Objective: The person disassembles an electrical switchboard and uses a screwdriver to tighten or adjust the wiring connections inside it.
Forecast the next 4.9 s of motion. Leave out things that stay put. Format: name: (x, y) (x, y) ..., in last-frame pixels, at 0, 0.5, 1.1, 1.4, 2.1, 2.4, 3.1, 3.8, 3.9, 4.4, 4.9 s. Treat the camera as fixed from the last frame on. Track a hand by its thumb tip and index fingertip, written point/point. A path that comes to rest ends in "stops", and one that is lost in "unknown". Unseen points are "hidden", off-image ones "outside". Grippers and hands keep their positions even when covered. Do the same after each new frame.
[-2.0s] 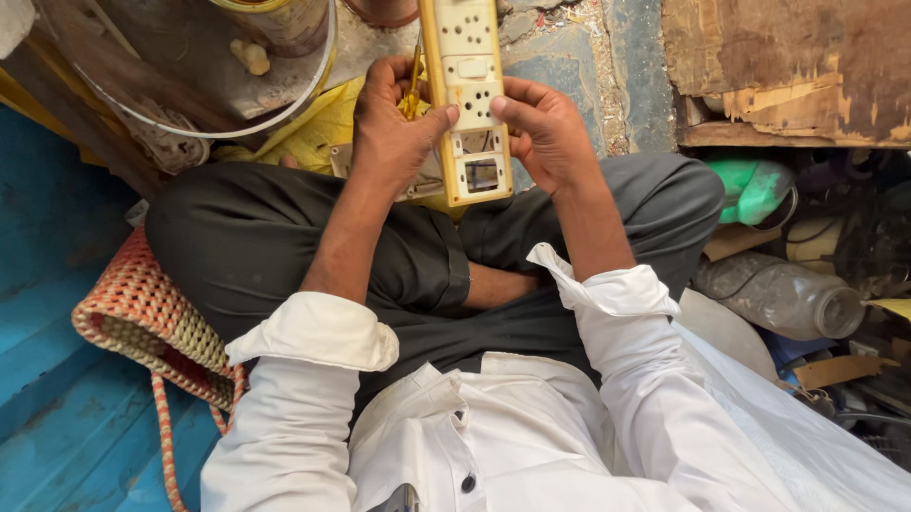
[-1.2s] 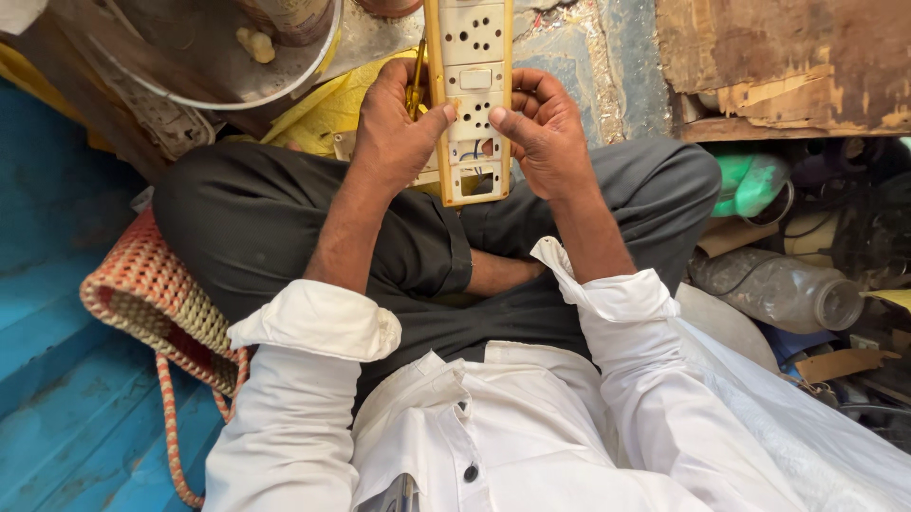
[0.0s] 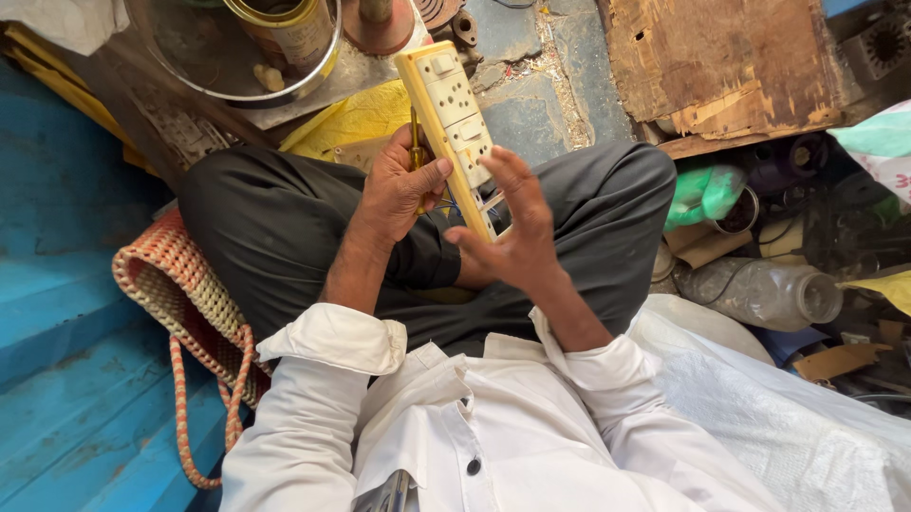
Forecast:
yellow-edged switchboard panel with white sockets: (453, 139) (451, 135) (441, 143) (439, 147) (515, 80) (552, 81) (543, 79) (508, 95) stops
small yellow screwdriver: (416, 146) (412, 149) hidden hidden (351, 90) hidden hidden (517, 121) (517, 123) (510, 115) (510, 119)
left hand: (448, 160)/(446, 142) (446, 164)/(444, 138) (451, 144)/(452, 150) (452, 149)/(460, 141) (397, 94)/(390, 82) (429, 121)/(423, 118) (461, 171)/(457, 175) (520, 117)/(511, 112) stops
right hand: (452, 233)/(488, 164) (458, 215)/(469, 169) (463, 228)/(458, 190) (456, 235)/(448, 194) (523, 176)/(544, 121) (560, 148)/(570, 97) (562, 144)/(565, 90) (548, 150)/(529, 106) stops

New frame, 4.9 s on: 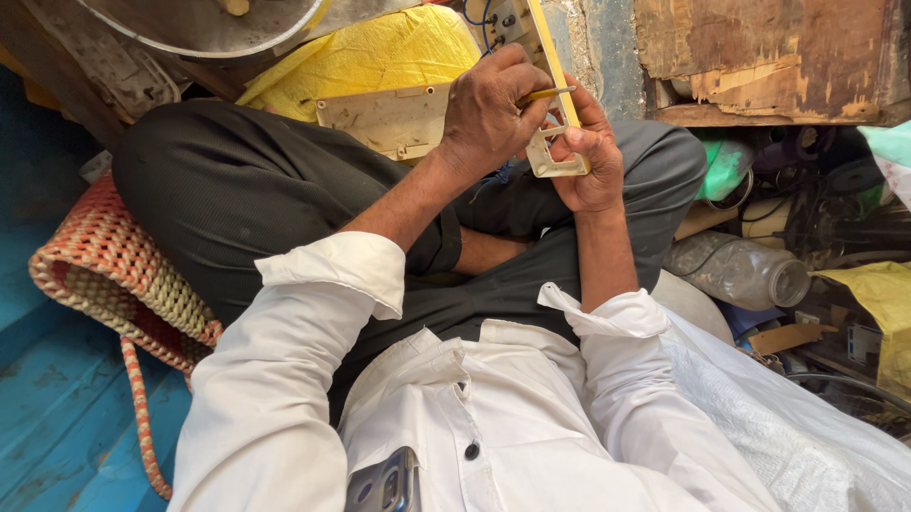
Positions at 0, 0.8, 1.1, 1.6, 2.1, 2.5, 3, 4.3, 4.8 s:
small yellow screwdriver: (541, 94) (540, 83) (547, 96) (545, 93) (544, 103) (545, 110) (543, 128) (536, 124) (540, 155)
left hand: (550, 94)/(543, 92) (543, 79)/(542, 70) (546, 92)/(542, 77) (547, 90)/(539, 81) (544, 95)/(539, 85) (553, 104)/(545, 90) (542, 101)/(541, 79) (547, 111)/(542, 84) (538, 120)/(550, 98)

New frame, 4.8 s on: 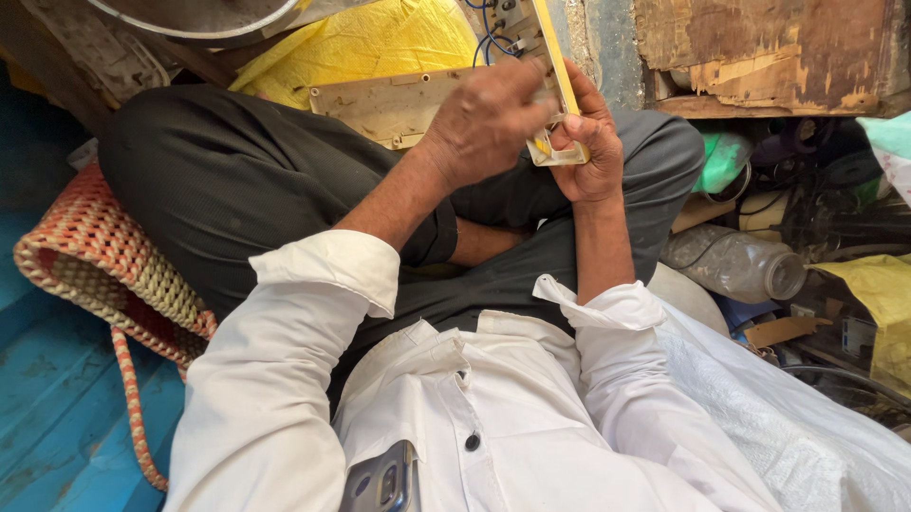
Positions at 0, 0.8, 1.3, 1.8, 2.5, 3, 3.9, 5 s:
yellow-edged switchboard panel with white sockets: (541, 57) (537, 51) (526, 58) (532, 64) (546, 55) (575, 101) (570, 106) (561, 101)
small yellow screwdriver: (541, 145) (538, 124) (542, 138) (522, 127) (497, 114) (489, 132) (498, 121) (520, 121)
left hand: (539, 108)/(552, 86) (548, 109)/(540, 70) (531, 114)/(558, 83) (525, 121)/(552, 83) (538, 114)/(530, 79) (531, 133)/(556, 98) (504, 133)/(504, 115) (504, 134)/(494, 133)
right hand: (573, 121)/(558, 63) (573, 128)/(564, 66) (564, 142)/(558, 80) (565, 141)/(550, 80) (523, 143)/(557, 88) (644, 141)/(586, 106) (558, 141)/(553, 105) (540, 145)/(550, 100)

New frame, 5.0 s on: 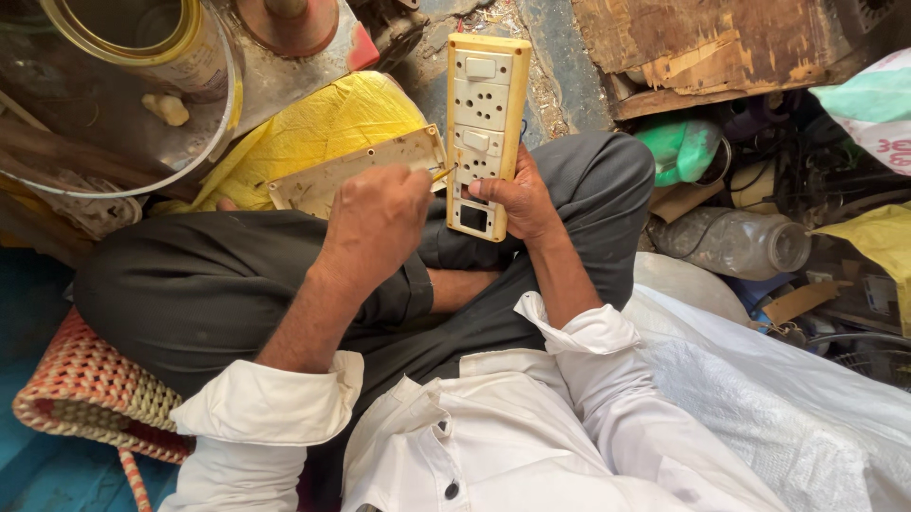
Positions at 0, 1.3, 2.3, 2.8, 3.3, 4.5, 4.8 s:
left hand: (426, 192)/(416, 193) (428, 188)/(408, 194) (431, 193)/(420, 182) (413, 192)/(416, 193) (431, 188)/(418, 166) (428, 181)/(417, 159) (422, 183)/(420, 158)

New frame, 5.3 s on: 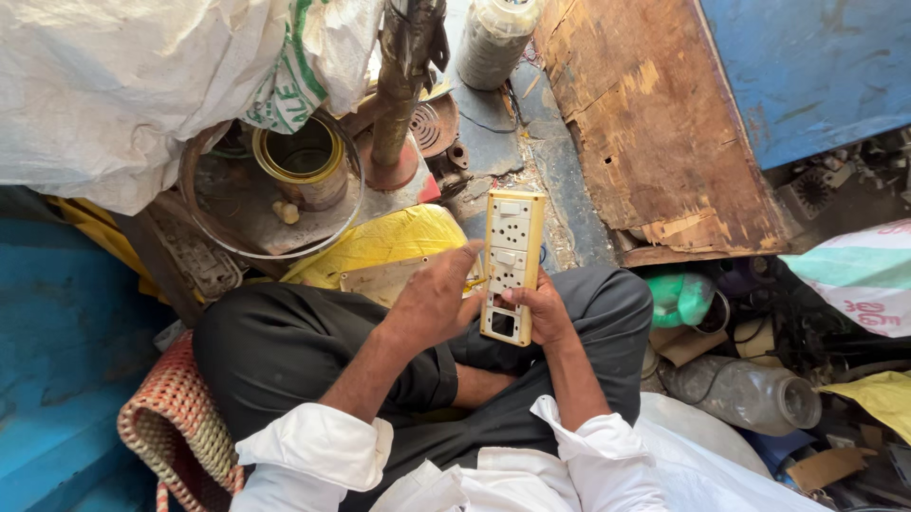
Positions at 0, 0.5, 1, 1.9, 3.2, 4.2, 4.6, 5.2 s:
yellow-edged switchboard panel with white sockets: (511, 267) (514, 264) (510, 267) (510, 267) (536, 236) stops
small yellow screwdriver: (474, 283) (474, 281) (475, 282) (475, 282) (391, 268) (422, 278) (429, 254) (446, 266)
left hand: (477, 290)/(475, 255) (476, 291)/(477, 258) (467, 285)/(467, 270) (470, 284)/(464, 271) (372, 271)/(369, 270) (401, 270)/(403, 270) (410, 258)/(417, 254) (423, 261)/(426, 262)
right hand: (507, 293)/(504, 262) (510, 294)/(504, 263) (507, 294)/(502, 264) (507, 294)/(503, 264) (539, 263)/(522, 235) stops

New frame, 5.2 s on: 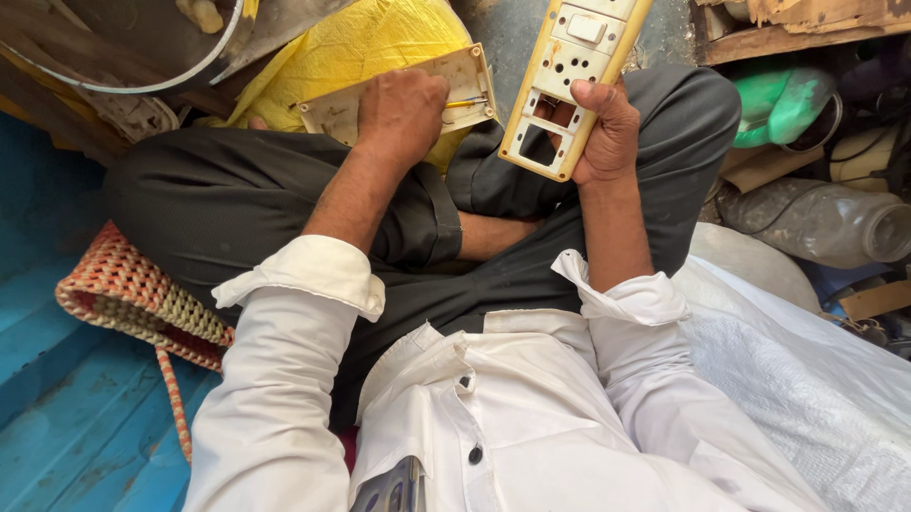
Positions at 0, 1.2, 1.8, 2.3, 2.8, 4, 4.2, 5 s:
yellow-edged switchboard panel with white sockets: (581, 43) (543, 66) (508, 79) (513, 95) (554, 63) (574, 72) (570, 74) (566, 75)
small yellow screwdriver: (457, 104) (437, 73) (472, 70) (468, 77) hidden (529, 102) stops
left hand: (426, 98)/(431, 100) (440, 86)/(441, 81) (493, 99)/(497, 94) (494, 105)/(496, 96) (512, 127)/(519, 116) (518, 113)/(523, 98) stops
right hand: (580, 87)/(562, 44) (550, 111)/(532, 74) (547, 89)/(525, 71) (542, 107)/(520, 80) (555, 90)/(529, 111) (573, 98)/(537, 100) stops

